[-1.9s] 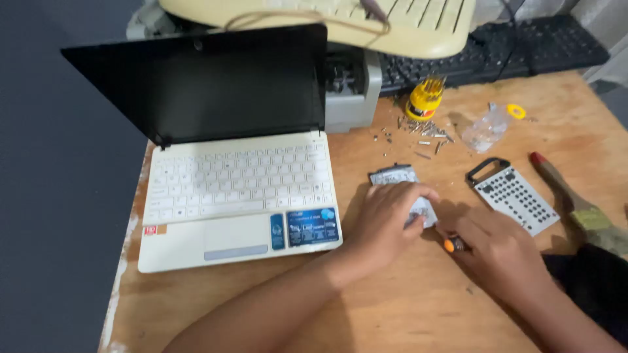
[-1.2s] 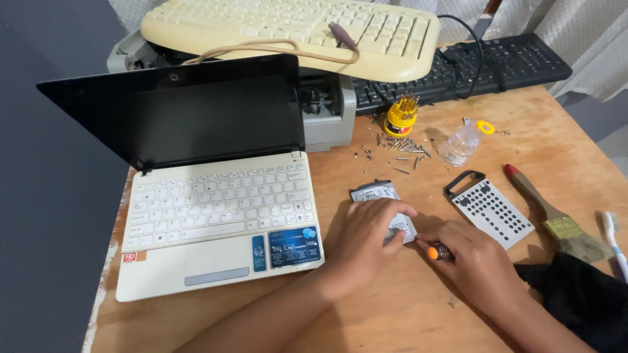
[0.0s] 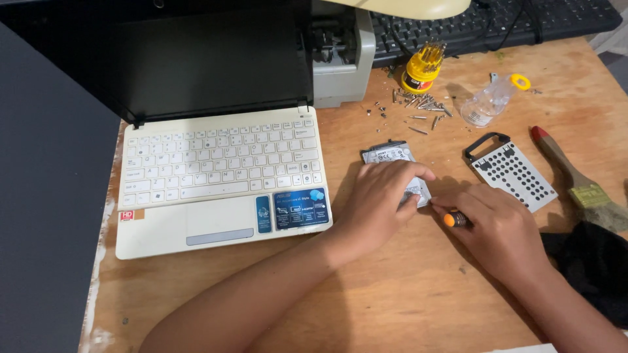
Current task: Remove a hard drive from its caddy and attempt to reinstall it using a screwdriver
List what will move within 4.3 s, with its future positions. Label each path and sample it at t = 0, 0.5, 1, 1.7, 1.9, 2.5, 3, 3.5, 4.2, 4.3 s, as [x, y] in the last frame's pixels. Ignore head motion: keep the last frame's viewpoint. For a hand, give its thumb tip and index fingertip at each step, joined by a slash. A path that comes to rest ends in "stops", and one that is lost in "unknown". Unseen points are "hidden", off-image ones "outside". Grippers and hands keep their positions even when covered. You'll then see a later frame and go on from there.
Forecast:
black and orange screwdriver: [459, 220] [485, 203] [469, 208] [456, 207] [460, 206] [459, 193] [448, 185] [447, 184] [451, 182] [451, 181]
right hand: [438, 207]/[438, 204] [461, 198]/[459, 187] [441, 209]/[439, 202] [434, 209]/[434, 202] [438, 211]/[435, 204] [435, 201]/[440, 209] [438, 200]/[438, 203] [435, 197]/[445, 205] stops

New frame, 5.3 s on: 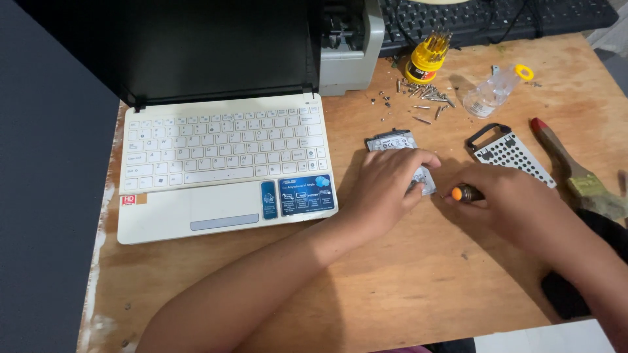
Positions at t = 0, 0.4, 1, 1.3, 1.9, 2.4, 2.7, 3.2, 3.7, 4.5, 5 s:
black and orange screwdriver: [468, 193] [466, 185] [487, 116] [485, 118] [462, 175] [460, 175] [460, 174] [458, 174] [460, 173] [489, 147] [491, 148]
left hand: [418, 187]/[437, 166] [422, 187]/[438, 168] [422, 185]/[436, 166] [422, 185]/[437, 166] [421, 186]/[438, 166] [421, 186]/[439, 165] [420, 186]/[438, 167] [421, 187]/[438, 168] [422, 187]/[438, 168] [428, 191]/[439, 169] [432, 193]/[442, 169]
right hand: [449, 204]/[446, 198] [457, 189]/[463, 191] [476, 125]/[490, 120] [478, 126]/[489, 125] [440, 188]/[433, 178] [440, 188]/[434, 178] [440, 187]/[434, 183] [440, 187]/[435, 181] [440, 187]/[439, 184] [487, 151]/[501, 126] [475, 169]/[523, 124]

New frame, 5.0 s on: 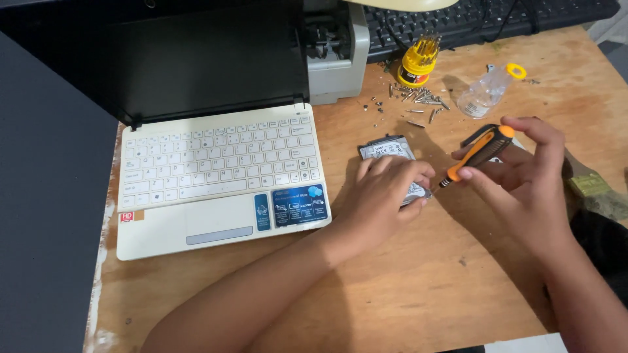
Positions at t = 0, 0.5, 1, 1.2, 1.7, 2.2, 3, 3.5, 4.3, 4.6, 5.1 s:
black and orange screwdriver: [478, 155] [471, 157] [470, 158] [465, 162] [459, 160] [458, 166] [456, 166] [455, 170] [458, 170] [454, 169] [473, 164]
left hand: [423, 201]/[432, 177] [422, 201]/[433, 177] [423, 201]/[431, 176] [435, 194]/[432, 170] [451, 192]/[435, 171] [454, 194]/[441, 170] [452, 197]/[441, 161] [452, 198]/[442, 158] [450, 197]/[439, 160] [452, 200]/[440, 160] [444, 194]/[439, 158]
right hand: [463, 177]/[509, 130] [461, 178]/[499, 131] [456, 181]/[496, 137] [448, 184]/[489, 138] [477, 163]/[475, 135] [470, 175]/[470, 144] [472, 168]/[442, 137] [447, 167]/[508, 167] [455, 172]/[491, 172] [452, 180]/[474, 162] [467, 186]/[486, 119]

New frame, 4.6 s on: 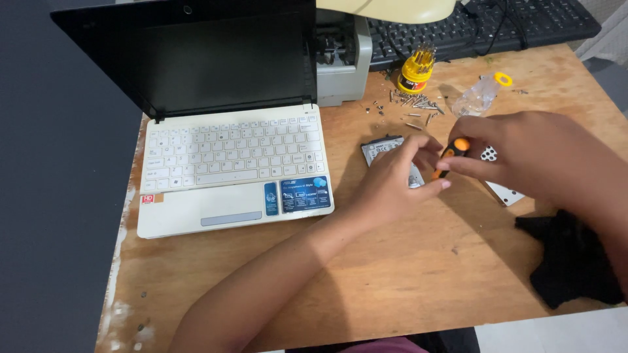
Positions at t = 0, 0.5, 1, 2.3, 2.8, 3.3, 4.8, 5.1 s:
black and orange screwdriver: [449, 159] [466, 152] [455, 154] [454, 154] [453, 154] [455, 161] stops
left hand: [448, 186]/[437, 150] [441, 181]/[436, 149] [439, 180]/[432, 153] [443, 177]/[428, 114] [441, 177]/[434, 124] [447, 181]/[438, 123] [444, 180]/[439, 124] [443, 180]/[441, 120]
right hand: [448, 168]/[468, 154] [461, 172]/[476, 111] [463, 166]/[477, 135] [468, 164]/[473, 142] [470, 162]/[466, 138] [459, 172]/[475, 148] [468, 165]/[466, 142] [467, 167]/[474, 149]

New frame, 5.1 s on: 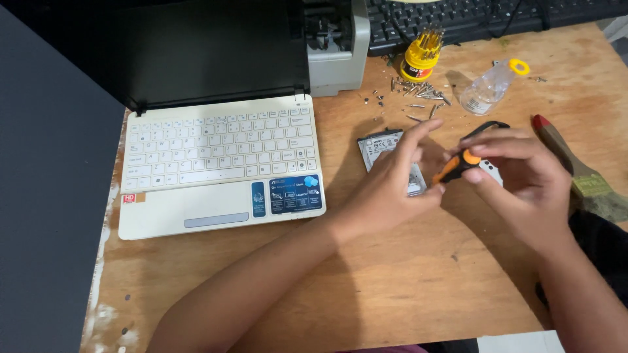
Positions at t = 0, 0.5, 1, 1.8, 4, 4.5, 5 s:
black and orange screwdriver: [454, 168] [454, 162] [453, 164] [457, 163] [455, 162] [461, 170] [468, 178]
left hand: [442, 188]/[442, 121] [443, 189]/[439, 126] [444, 190]/[434, 131] [447, 190]/[430, 137] [442, 191]/[435, 139] [442, 196]/[436, 144] [447, 198]/[441, 147]
right hand: [468, 174]/[477, 155] [475, 164]/[476, 146] [470, 167]/[470, 143] [455, 176]/[472, 143] unknown

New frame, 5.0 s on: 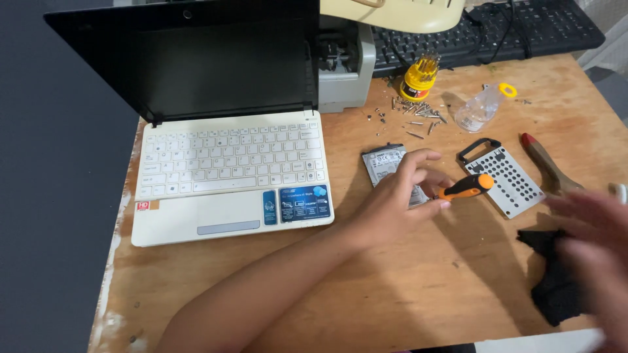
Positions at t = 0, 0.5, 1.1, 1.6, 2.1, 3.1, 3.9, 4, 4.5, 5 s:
black and orange screwdriver: [465, 187] [460, 185] [460, 178] [464, 181] [458, 176] [453, 180] [448, 181] [453, 177] [459, 181] [462, 179]
right hand: [527, 232]/[540, 177] [460, 189]/[471, 167] [479, 187]/[472, 160] [473, 186]/[466, 166] [454, 176]/[494, 166] [450, 190]/[477, 160] [463, 185]/[444, 168] [456, 180]/[470, 170] [463, 192]/[461, 160] [457, 183]/[495, 169]

